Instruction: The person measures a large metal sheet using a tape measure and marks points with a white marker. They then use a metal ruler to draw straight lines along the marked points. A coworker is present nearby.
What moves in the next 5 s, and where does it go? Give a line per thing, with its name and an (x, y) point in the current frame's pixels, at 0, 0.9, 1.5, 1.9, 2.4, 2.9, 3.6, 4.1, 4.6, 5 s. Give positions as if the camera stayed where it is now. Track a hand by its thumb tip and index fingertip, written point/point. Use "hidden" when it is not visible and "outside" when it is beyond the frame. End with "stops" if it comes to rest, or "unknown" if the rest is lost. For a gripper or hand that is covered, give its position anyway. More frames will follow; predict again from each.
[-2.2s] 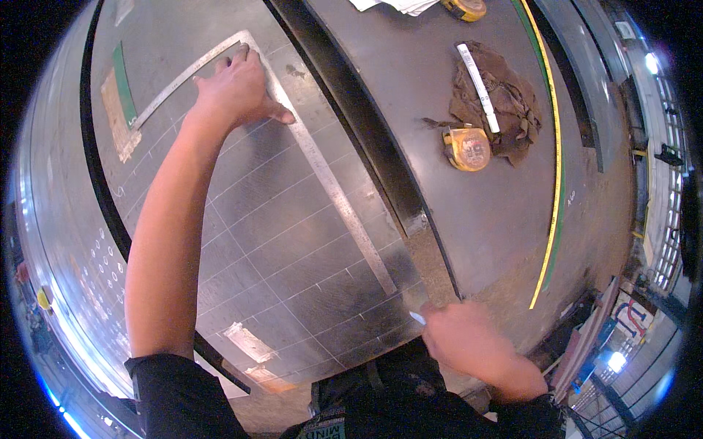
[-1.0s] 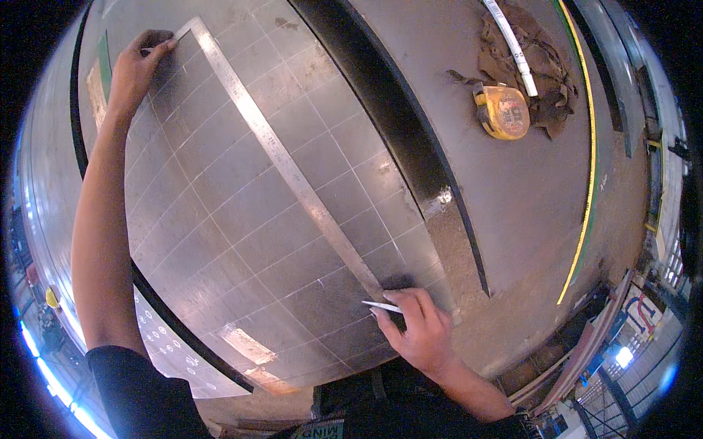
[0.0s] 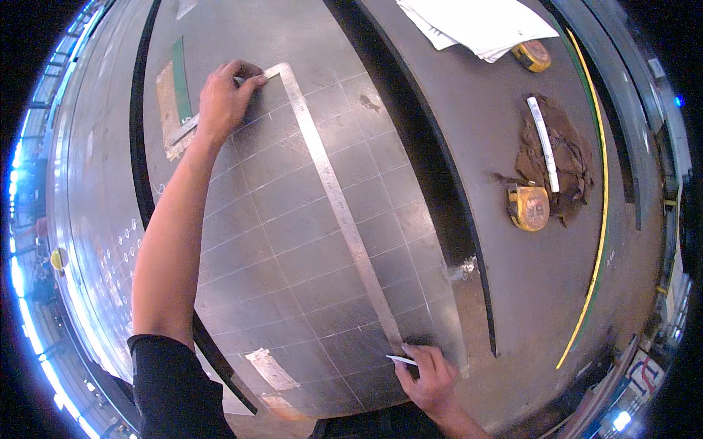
L-shaped steel square ruler: (324, 167) (323, 163) (331, 185) (331, 189) (334, 191) (322, 158) (323, 157) (324, 158) (335, 192) (335, 194)
left hand: (260, 78)/(254, 74) (259, 78)/(252, 74) (252, 72)/(246, 67) (254, 74)/(245, 68) (258, 71)/(246, 67) (274, 76)/(266, 71) (273, 72)/(263, 68) (299, 108)/(271, 67) (309, 142)/(291, 87) (309, 159)/(292, 85)

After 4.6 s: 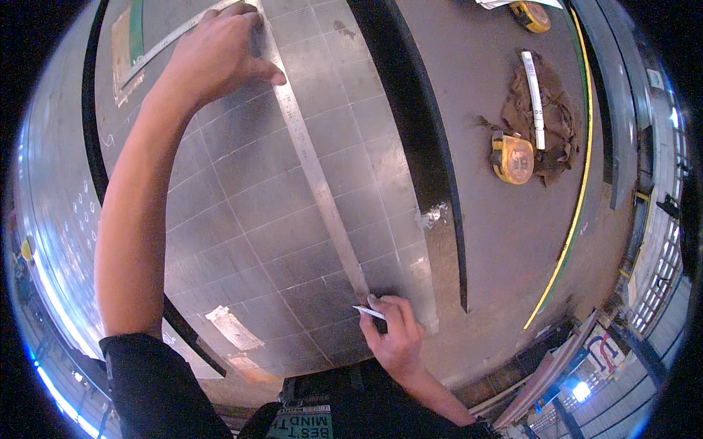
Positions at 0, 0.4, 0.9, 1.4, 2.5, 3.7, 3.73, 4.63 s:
L-shaped steel square ruler: (297, 125) (296, 128) (293, 105) (298, 113) (290, 105) (251, 113) (248, 110) (255, 139)
thin white chalk marker: (370, 313) (372, 312) (323, 66) (271, 27) (421, 312) (343, 323) (343, 321) (338, 325)
left hand: (270, 72)/(256, 14) (269, 91)/(256, 12) (277, 104)/(256, 19) (274, 93)/(262, 23) (233, 40)/(226, 3) (188, 31)/(184, 26) (187, 31)/(183, 26) (183, 26)/(182, 20)
right hand: (366, 314)/(375, 302) (366, 313)/(375, 300) (338, 99)/(349, 86) (285, 37)/(293, 24) (427, 336)/(437, 319) (345, 324)/(346, 307) (345, 324)/(346, 306) (338, 326)/(344, 310)

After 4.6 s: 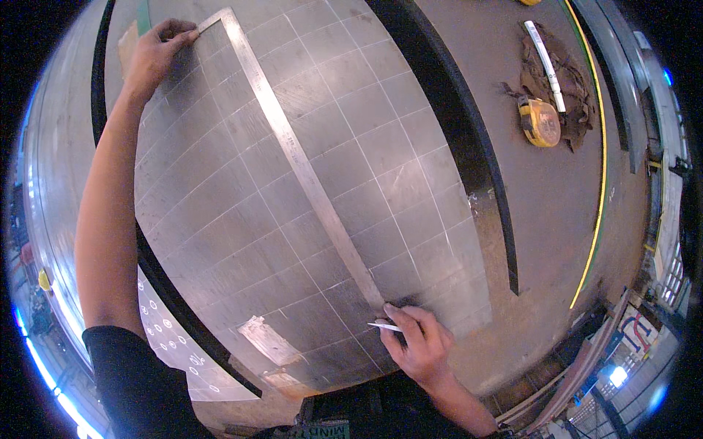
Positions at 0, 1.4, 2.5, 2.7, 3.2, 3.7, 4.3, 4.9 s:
L-shaped steel square ruler: (282, 130) (267, 98) (269, 99) (273, 98) (280, 120) (280, 121) (272, 102) (270, 101)
left hand: (194, 33)/(192, 30) (204, 30)/(198, 29) (240, 54)/(200, 21) (244, 52)/(208, 24) (238, 46)/(211, 18) (242, 45)/(207, 24) (216, 27)/(210, 22) (213, 22)/(208, 20)

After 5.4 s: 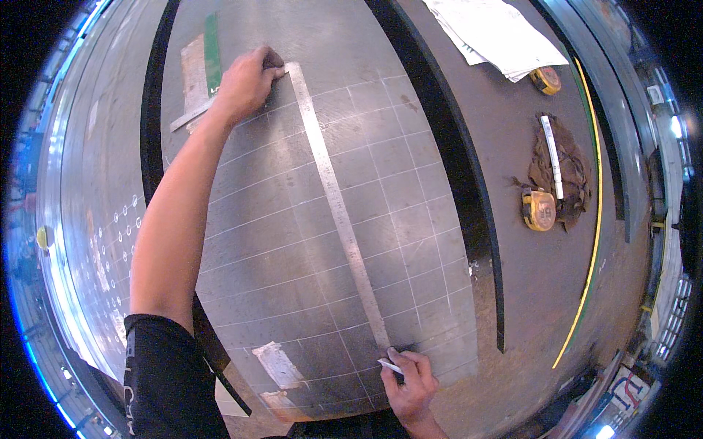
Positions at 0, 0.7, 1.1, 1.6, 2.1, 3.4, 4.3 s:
L-shaped steel square ruler: (324, 162) (323, 164) (327, 177) (328, 185) (325, 164) (330, 173) (316, 275)
thin white chalk marker: (391, 367) (390, 364) (389, 363) (387, 364) (404, 275) (379, 300) (400, 392)
left hand: (278, 68)/(271, 63) (300, 112)/(276, 65) (303, 136)/(279, 72) (302, 133)/(285, 69) (309, 142)/(282, 72) (308, 144)/(286, 77) (229, 184)/(226, 151)
right hand: (384, 368)/(392, 353) (385, 367)/(392, 355) (383, 366)/(392, 353) (384, 365)/(391, 352) (418, 297)/(417, 274) (392, 339)/(394, 318) (385, 399)/(405, 387)

